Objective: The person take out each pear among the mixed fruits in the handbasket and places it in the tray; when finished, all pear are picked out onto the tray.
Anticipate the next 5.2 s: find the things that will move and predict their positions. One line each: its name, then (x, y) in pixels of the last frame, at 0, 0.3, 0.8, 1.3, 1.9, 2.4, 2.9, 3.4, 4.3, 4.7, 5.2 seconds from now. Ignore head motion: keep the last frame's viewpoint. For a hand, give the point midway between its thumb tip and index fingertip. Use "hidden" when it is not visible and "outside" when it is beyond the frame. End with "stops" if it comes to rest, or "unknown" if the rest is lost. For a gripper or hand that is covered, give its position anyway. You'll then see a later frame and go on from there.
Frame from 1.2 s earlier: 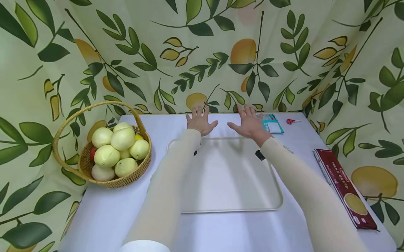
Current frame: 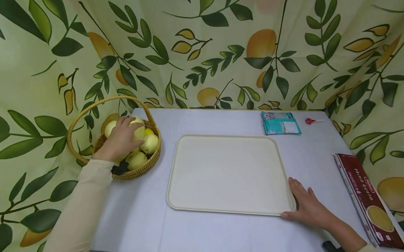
pale yellow pear: (135, 130) (136, 131) (170, 125) (259, 141) (268, 144) (282, 152) stops
round pale yellow pear: (112, 129) (112, 129) (112, 129) (112, 129) (112, 129) (112, 129) (114, 129) (115, 130) (121, 124) (170, 125) (238, 143)
left hand: (144, 134) (140, 132) (177, 127) (265, 145) (272, 146) (219, 131) (150, 129) (130, 132) (121, 119) (170, 123) (241, 140)

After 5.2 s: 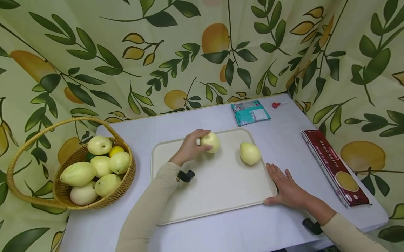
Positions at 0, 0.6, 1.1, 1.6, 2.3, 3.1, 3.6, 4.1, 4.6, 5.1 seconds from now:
round pale yellow pear: (210, 143) (217, 145) (218, 139) stops
pale yellow pear with short stem: (100, 145) (100, 145) hidden hidden (109, 140) (200, 143) (201, 152) stops
yellow-green pear with long stem: (120, 162) (120, 162) (120, 162) (120, 162) (120, 162) (120, 162) (120, 162) (120, 162) (120, 158) (119, 150)
left hand: (213, 139) (214, 139) (130, 134) unknown

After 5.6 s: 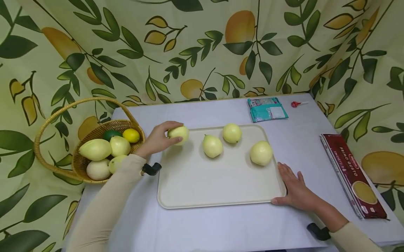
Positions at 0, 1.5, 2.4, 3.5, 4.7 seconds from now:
yellow-green pear with long stem: (179, 135) (192, 145) stops
large oblong pale pear: (95, 149) (97, 147) (136, 132) (231, 157) (263, 183)
left hand: (183, 132) (105, 146) (146, 132) (240, 160) (121, 141)

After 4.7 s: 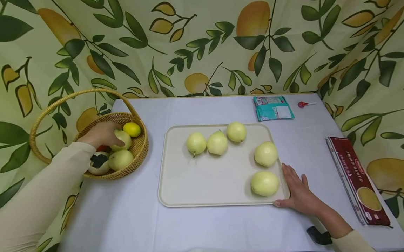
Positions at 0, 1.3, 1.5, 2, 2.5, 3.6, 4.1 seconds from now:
plump pale yellow pear: (121, 141) (195, 133) (227, 152) (239, 168) stops
oval yellow-green pear: (121, 160) (121, 160) (121, 160) (121, 160) hidden (130, 146) (188, 157)
left hand: (122, 136) (201, 134) (233, 152) (246, 168) (169, 150) (135, 147) (195, 160)

